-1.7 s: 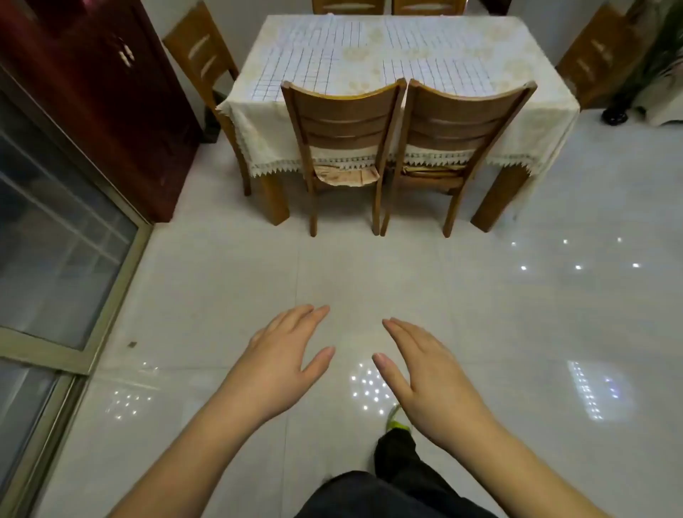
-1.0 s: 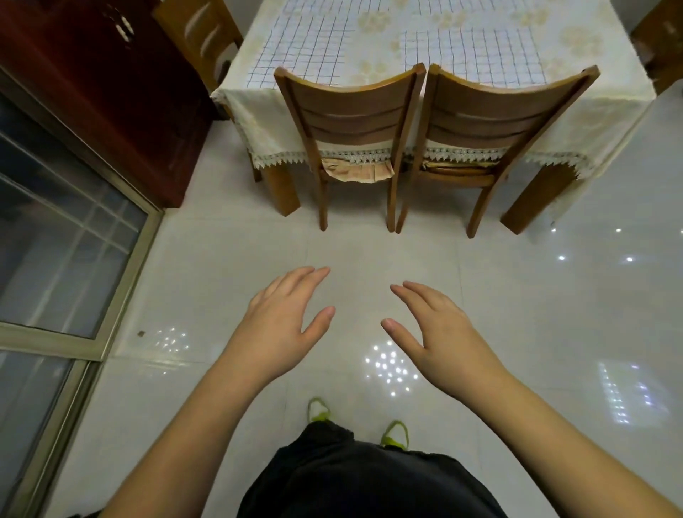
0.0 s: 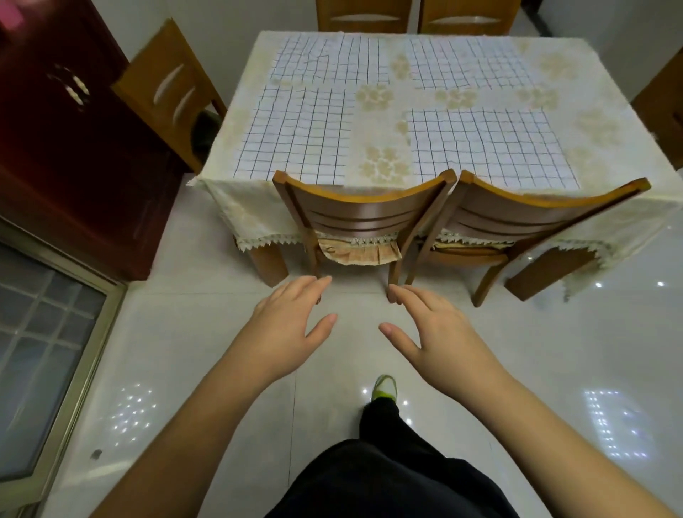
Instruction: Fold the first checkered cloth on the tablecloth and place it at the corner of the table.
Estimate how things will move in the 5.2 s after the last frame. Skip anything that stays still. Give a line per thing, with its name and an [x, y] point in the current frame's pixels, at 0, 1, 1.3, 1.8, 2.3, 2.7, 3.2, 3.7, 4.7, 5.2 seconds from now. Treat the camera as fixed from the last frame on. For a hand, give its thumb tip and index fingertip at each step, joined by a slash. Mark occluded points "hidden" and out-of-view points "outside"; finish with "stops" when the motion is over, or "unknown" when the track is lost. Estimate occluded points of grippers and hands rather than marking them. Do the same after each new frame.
white checkered cloth: [297, 132] [297, 132] [297, 132] [297, 132] [297, 132] [297, 132] [297, 132] [297, 132] [288, 143] [302, 89]
left hand: [334, 309]/[330, 270] [288, 155]/[285, 139] [265, 132]/[269, 115] [287, 125]/[287, 116] [292, 157]/[284, 157] [293, 156]/[282, 159] [294, 173]/[284, 170] [286, 147]/[284, 151] [251, 127]/[249, 120] [231, 48]/[232, 51]
right hand: [381, 322]/[388, 283] [316, 148]/[326, 142] [291, 134]/[306, 131] [303, 122]/[310, 111] [312, 131]/[315, 124] [306, 138]/[308, 132] [304, 137]/[307, 131] [302, 139]/[299, 124] [330, 124]/[324, 120] [365, 85]/[352, 74]

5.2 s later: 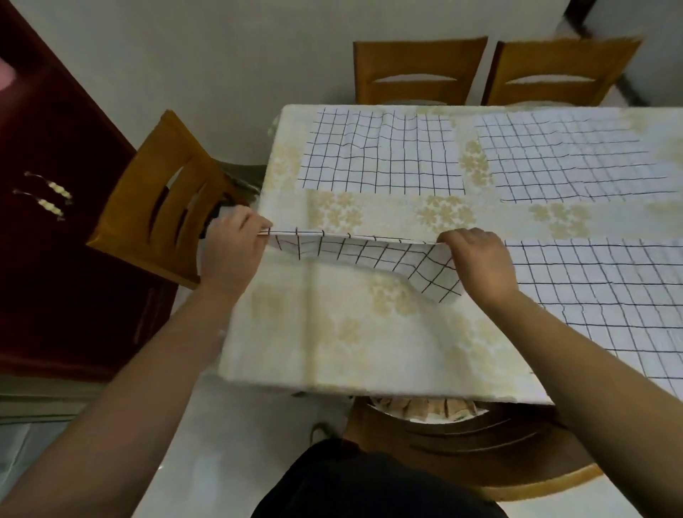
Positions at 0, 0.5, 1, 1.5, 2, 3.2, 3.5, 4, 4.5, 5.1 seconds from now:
white checkered cloth: [363, 251] [367, 307] [365, 316] [368, 313] [409, 311] [415, 330] [417, 327] [416, 321] [423, 304] [427, 297]
left hand: [262, 226]/[262, 225] [271, 324]/[283, 309] [260, 321]/[256, 308] [268, 306]/[262, 288] [404, 308]/[418, 289] [380, 333]/[375, 303] [385, 331]/[378, 302] [369, 314]/[360, 312] [372, 315]/[374, 319] [394, 319]/[395, 318]
right hand: [466, 258]/[447, 241] [446, 361]/[430, 346] [453, 371]/[438, 337] [472, 345]/[472, 327] [456, 339]/[441, 341] [455, 339]/[462, 333] [466, 335]/[467, 336] [468, 336]/[474, 334] [475, 294]/[479, 298] [482, 297]/[482, 299]

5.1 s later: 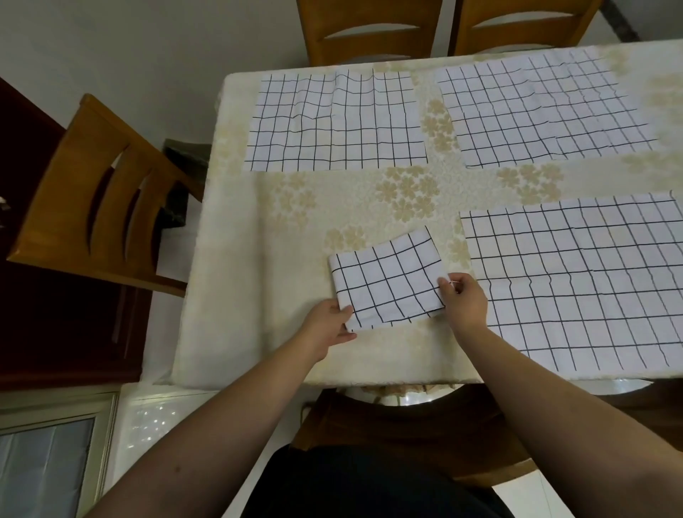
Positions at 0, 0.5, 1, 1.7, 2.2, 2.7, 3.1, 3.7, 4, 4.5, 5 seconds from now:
white checkered cloth: [388, 280] [384, 284] [361, 291] [359, 318] [359, 333] [359, 337] [349, 336] [352, 333] stops
left hand: [351, 308]/[352, 308] [352, 306]/[352, 306] [300, 260]/[318, 263] [331, 308]/[330, 308] [316, 314]/[328, 313] [326, 310]/[322, 308] [325, 309]/[324, 309] [327, 308]/[312, 294] [330, 314]/[333, 289] [332, 339]/[321, 301] [320, 323]/[312, 325]
right hand: [442, 278]/[444, 279] [382, 343]/[381, 303] [391, 286]/[381, 280] [391, 321]/[390, 311] [408, 317]/[392, 318] [397, 317]/[413, 310] [391, 324]/[399, 332] [395, 310]/[409, 306] [361, 330]/[363, 300] [381, 338]/[399, 302] [385, 331]/[399, 328]

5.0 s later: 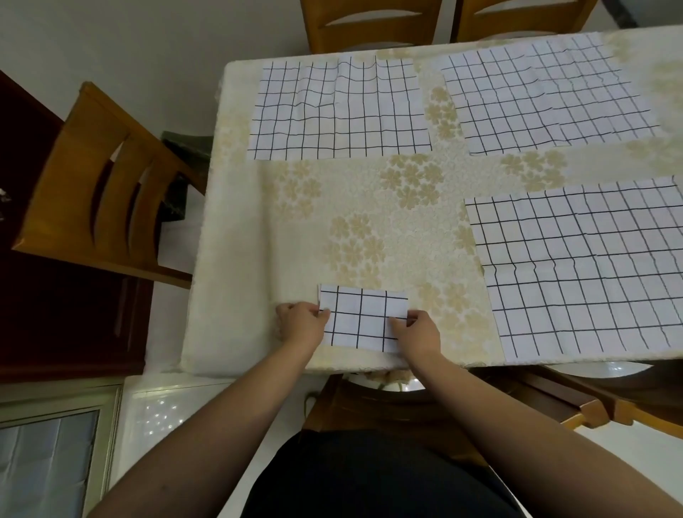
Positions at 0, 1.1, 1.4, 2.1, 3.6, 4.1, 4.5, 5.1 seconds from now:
white checkered cloth: [363, 318] [393, 310] [405, 315] [519, 379] outside outside outside outside
left hand: [327, 310]/[319, 312] [349, 300]/[350, 299] [359, 300]/[360, 302] [463, 328]/[460, 322] outside outside outside outside
right hand: [392, 317]/[405, 314] [427, 314]/[427, 313] [439, 320]/[443, 314] [569, 404]/[571, 394] outside outside outside outside

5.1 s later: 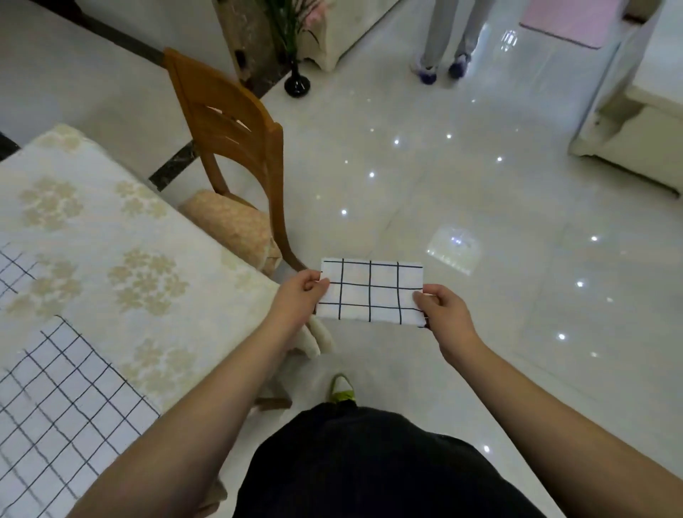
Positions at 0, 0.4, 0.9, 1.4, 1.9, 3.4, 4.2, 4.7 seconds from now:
white checkered cloth: [371, 292] [358, 225] [355, 122] [306, 75] [261, 52] [111, 88] [62, 131] [51, 165]
left hand: [327, 279]/[324, 287] [316, 208]/[315, 212] [323, 100]/[324, 110] [273, 48]/[274, 60] [229, 23]/[235, 26] [86, 65]/[95, 71] [57, 99]/[65, 97] [50, 127]/[61, 127]
right hand: [415, 295]/[414, 293] [399, 208]/[398, 208] [396, 88]/[394, 85] [337, 40]/[336, 36] [282, 12]/[281, 8] [93, 37]/[87, 33] [11, 87]/[10, 94] outside

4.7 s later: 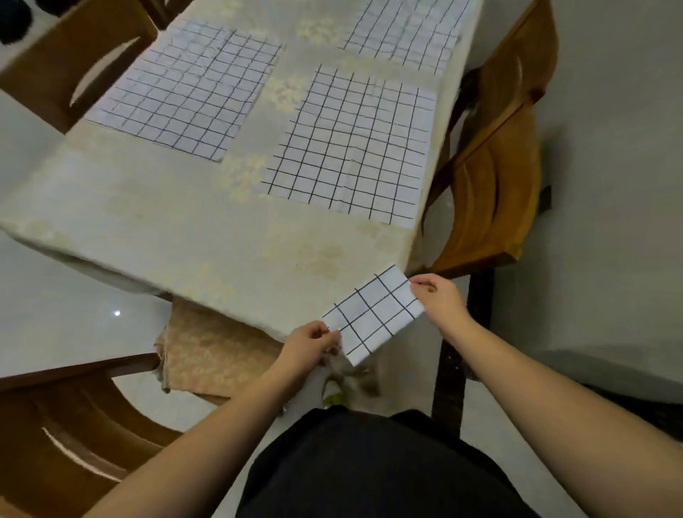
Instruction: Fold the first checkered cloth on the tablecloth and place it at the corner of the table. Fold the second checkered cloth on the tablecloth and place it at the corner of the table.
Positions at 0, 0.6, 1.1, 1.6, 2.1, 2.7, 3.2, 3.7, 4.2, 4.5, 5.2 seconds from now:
white checkered cloth: [372, 315] [359, 293] [363, 294] [364, 294] [364, 295] [363, 298] [363, 298] [363, 298] [363, 298] [363, 298] hidden
left hand: [340, 333]/[335, 343] [346, 328]/[344, 336] [340, 322]/[348, 336] [341, 327]/[348, 342] [330, 324]/[337, 336] [325, 326]/[328, 331] [311, 315]/[314, 315] [300, 322]/[268, 321] [193, 505]/[143, 483] outside outside
right hand: [411, 285]/[409, 281] [377, 255]/[371, 254] [378, 254]/[373, 253] [378, 254]/[372, 251] [377, 253]/[371, 249] [364, 247]/[360, 248] [359, 247]/[353, 246] [323, 283]/[313, 264] [212, 436]/[206, 387] outside outside

